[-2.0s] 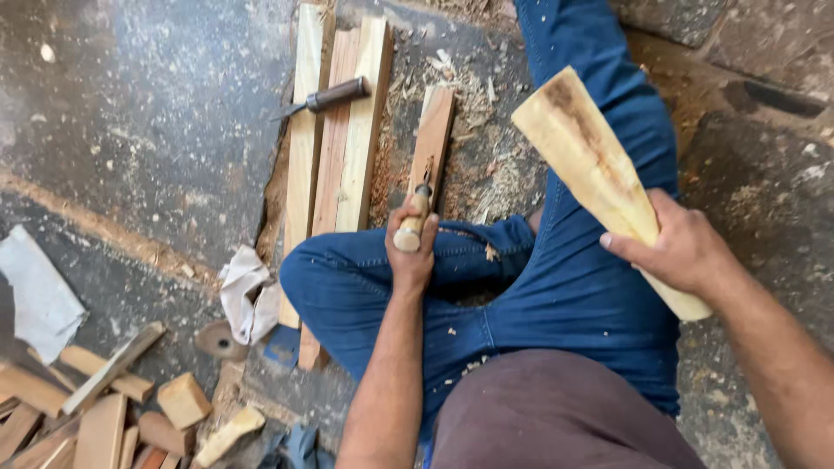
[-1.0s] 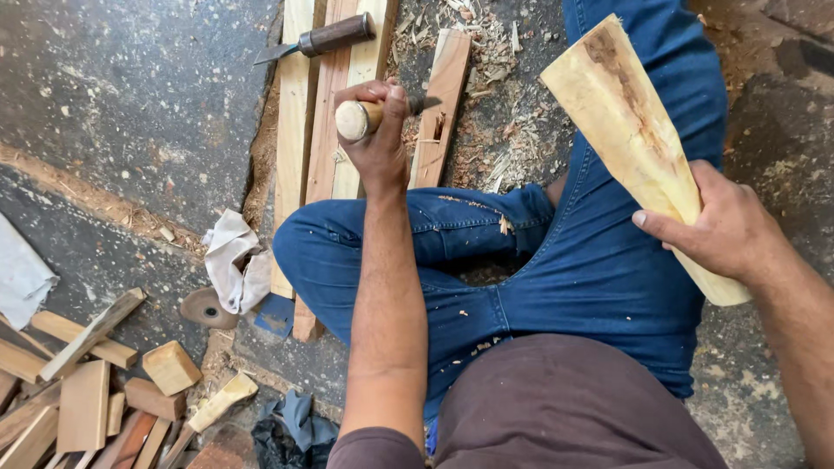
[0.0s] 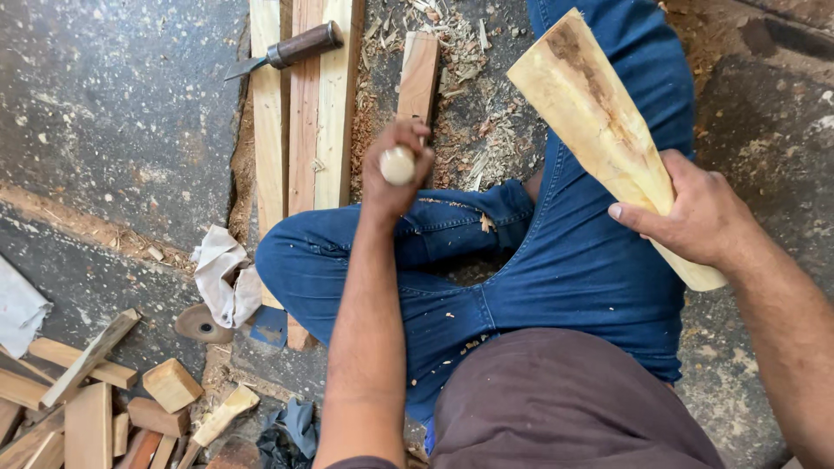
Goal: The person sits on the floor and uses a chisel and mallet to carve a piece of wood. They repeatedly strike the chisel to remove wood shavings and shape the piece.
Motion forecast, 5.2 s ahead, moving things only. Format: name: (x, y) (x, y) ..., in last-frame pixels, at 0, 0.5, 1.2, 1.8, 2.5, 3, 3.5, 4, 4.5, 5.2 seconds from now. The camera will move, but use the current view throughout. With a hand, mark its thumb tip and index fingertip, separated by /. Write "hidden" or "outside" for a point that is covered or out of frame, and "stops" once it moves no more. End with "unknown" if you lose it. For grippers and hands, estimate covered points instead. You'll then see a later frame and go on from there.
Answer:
pale wooden club mallet: (610, 141) (599, 143) (609, 172) (652, 158) (477, 25) (475, 37) stops
chisel with light wooden handle: (401, 159) (394, 42) (375, 40) (342, 149) (295, 112) (443, 193) (481, 61) (417, 94) (459, 76) (457, 87)
wood piece with mortise slot: (416, 98) (416, 98) (416, 98) (416, 98) (416, 98) (416, 98) (398, 92) (369, 132) (431, 142) (401, 119)
left hand: (433, 139)/(419, 136) (434, 95)/(422, 78) outside/(381, 1) (381, 108)/(359, 117) (308, 87)/(316, 101) (432, 233)/(378, 187) (386, 342)/(376, 331) (349, 357)/(361, 351) (399, 338)/(396, 331) (402, 301)/(404, 295)
right hand: (619, 211)/(649, 177) (619, 217)/(653, 181) (622, 248)/(657, 207) (665, 235)/(691, 204) (472, 99)/(492, 53) (463, 211)/(465, 182) (494, 139)/(490, 127) (450, 119)/(450, 94) (468, 115)/(464, 96) (476, 126)/(477, 98)

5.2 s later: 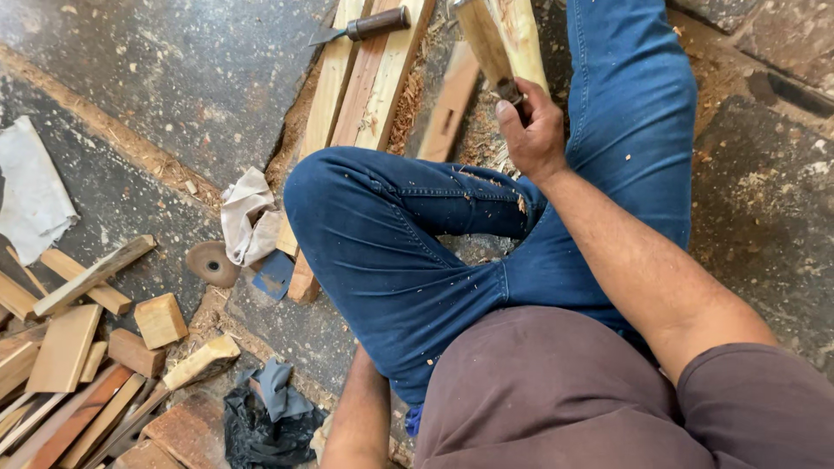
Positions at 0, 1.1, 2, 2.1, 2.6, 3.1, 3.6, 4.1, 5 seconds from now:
pale wooden club mallet: (524, 42) (524, 42) (529, 38) (535, 24) (532, 5) (453, 53) (354, 83) (346, 139) (493, 100)
chisel with light wooden handle: (495, 65) (543, 65) (365, 50) (365, 77) (381, 86) (396, 103) (399, 116) hidden hidden
wood piece with mortise slot: (447, 117) (478, 132) (453, 105) stops
left hand: (409, 281)/(413, 278) (423, 312)/(424, 305) (373, 50)/(359, 45) (390, 65)/(377, 64) (392, 70)/(387, 68) (408, 81)/(408, 88) (425, 101)/(413, 93) (456, 115)/(439, 102) (466, 116)/(462, 110)
right hand: (506, 102)/(512, 80) (530, 98)/(540, 92) (526, 72)/(528, 6) (538, 73)/outside (540, 64)/(541, 48) (467, 155)/(455, 82) (396, 133)/(304, 47) (428, 146)/(336, 116) (582, 154)/(528, 82)

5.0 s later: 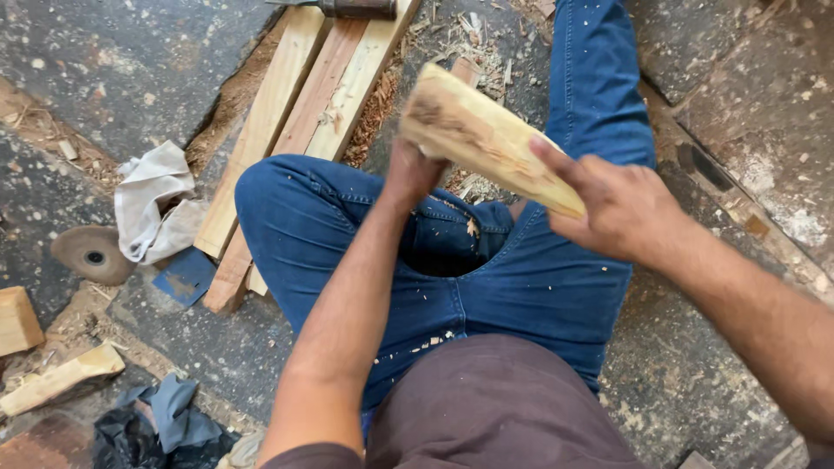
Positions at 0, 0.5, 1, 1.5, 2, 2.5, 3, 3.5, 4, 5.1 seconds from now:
pale wooden club mallet: (493, 141) (628, 190) (627, 182) (492, 141) (530, 189) (582, 173) (509, 147) (519, 122) (617, 175) (611, 208)
chisel with light wooden handle: hidden (407, 53) (456, 68) (456, 110) (456, 144) (470, 105) (448, 142) (436, 140) (350, 63) (343, 47)
left hand: (454, 142)/(449, 133) (435, 70)/(420, 38) (472, 96)/(467, 65) (478, 137)/(479, 106) (460, 160)/(466, 136) (472, 128)/(474, 97) (465, 139)/(469, 95) (450, 159)/(452, 134) (405, 42)/(385, 24) outside
right hand: (562, 215)/(541, 142) (609, 255)/(668, 186) (609, 250)/(664, 176) (553, 217)/(542, 133) (537, 254)/(580, 173) (562, 257)/(642, 187) (529, 225)/(563, 151) (521, 206)/(574, 153) (600, 261)/(669, 191) (595, 266)/(652, 207)

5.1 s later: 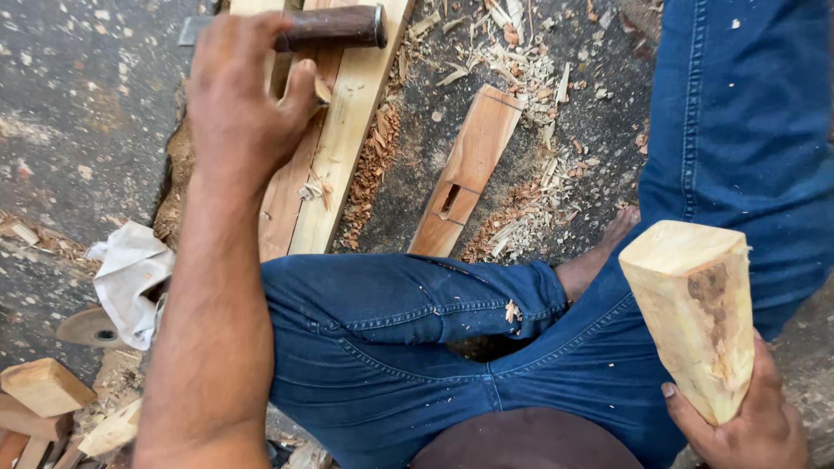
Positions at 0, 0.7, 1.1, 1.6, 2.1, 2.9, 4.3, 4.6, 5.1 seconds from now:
pale wooden club mallet: (700, 326) (712, 336) (710, 356) outside outside (522, 343) (603, 360) (655, 432) outside
chisel with light wooden handle: (317, 91) (253, 149) stops
wide chisel with dark handle: (306, 27) (348, 301) (410, 258) (463, 286) (442, 216) (463, 243) (392, 301) (472, 257) (490, 261)
left hand: (310, 70)/(290, 25) (383, 257)/(328, 221) (461, 241)/(434, 223) (496, 296)/(479, 253) (501, 230)/(483, 200) (509, 257)/(503, 233) (467, 304)/(443, 288) (516, 271)/(491, 245) (517, 270)/(505, 250)
right hand: (668, 388)/(759, 330) (684, 393)/(771, 328) (668, 410)/(767, 374) outside outside (541, 389)/(581, 372) (594, 421)/(667, 404) (619, 465)/outside (548, 435)/outside

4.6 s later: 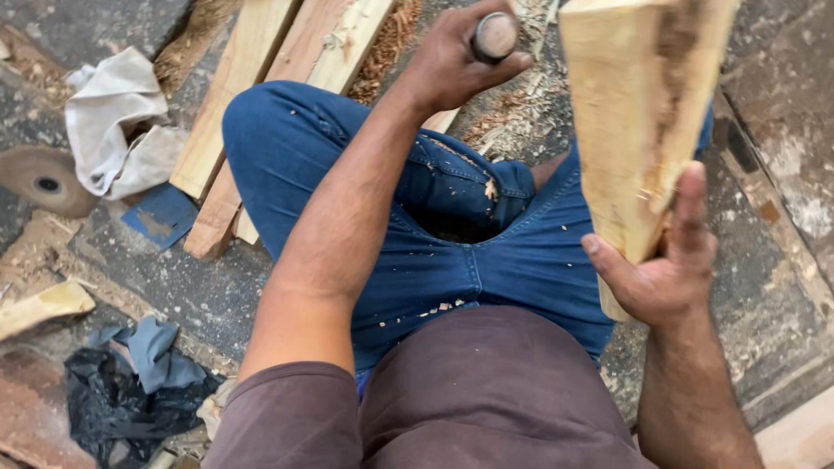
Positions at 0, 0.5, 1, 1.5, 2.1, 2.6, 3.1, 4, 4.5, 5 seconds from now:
pale wooden club mallet: (635, 143) (648, 106) (518, 81) (730, 143) (538, 140) (640, 201) (650, 207) (581, 106) (626, 217) (621, 235)
wide chisel with dark handle: (493, 39) (502, 62) (493, 68) (484, 73) (456, 107) (433, 28) (449, 34) (461, 64) (445, 45) (482, 64)
left hand: (523, 65)/(506, 40) (518, 84)/(513, 58) (501, 90)/(510, 54) (496, 102)/(497, 76) (484, 100)/(485, 81) (472, 41)/(466, 15) (478, 28)/(463, 21) (500, 81)/(492, 61) (474, 30)/(464, 10) (525, 80)/(518, 57)
right hand: (591, 241)/(694, 179) (542, 185)/(658, 130) (525, 168)/(578, 85) (563, 213)/(671, 173) (541, 220)/(587, 138) (605, 260)/(682, 204) (622, 250)/(697, 193) (562, 187)/(608, 130) (596, 256)/(641, 229) (584, 276)/(586, 270)

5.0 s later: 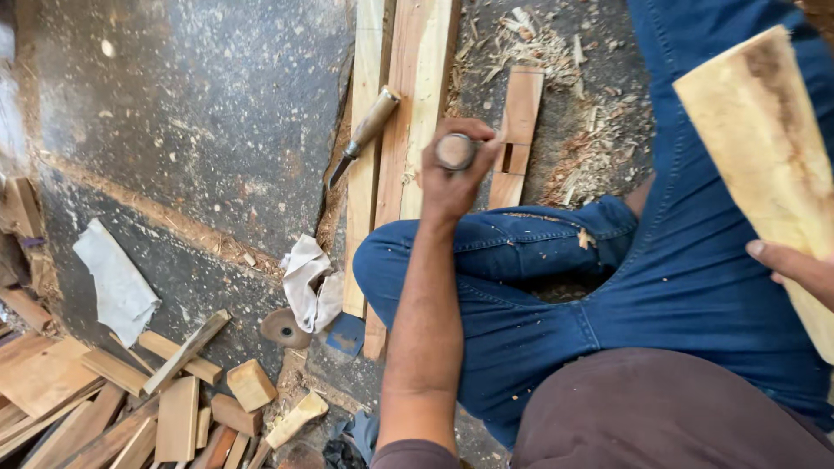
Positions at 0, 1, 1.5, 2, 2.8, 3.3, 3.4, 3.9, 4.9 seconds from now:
pale wooden club mallet: (775, 176) (542, 160) (637, 171) (600, 202) (582, 211) (619, 194) (621, 203) (590, 202) (551, 237)
wide chisel with dark handle: (456, 152) (464, 131) (468, 122) (466, 109) (440, 136) (469, 100) (481, 94) (503, 124) hidden
left hand: (498, 141)/(480, 131) (526, 152)/(524, 131) (493, 132)/(479, 119) (489, 108)/(472, 95) (483, 115)/(467, 118) (498, 80)/(487, 85) (501, 80)/(489, 86) (536, 135)/(522, 115) (468, 120)/(453, 89)
right hand: (747, 247)/(754, 235) (568, 242)/(611, 167) (611, 226)/(629, 198) (587, 226)/(623, 177) (606, 243)/(618, 181) (600, 222)/(608, 131) (597, 222)/(607, 130) (581, 227)/(584, 142) (306, 110)/(315, 61)

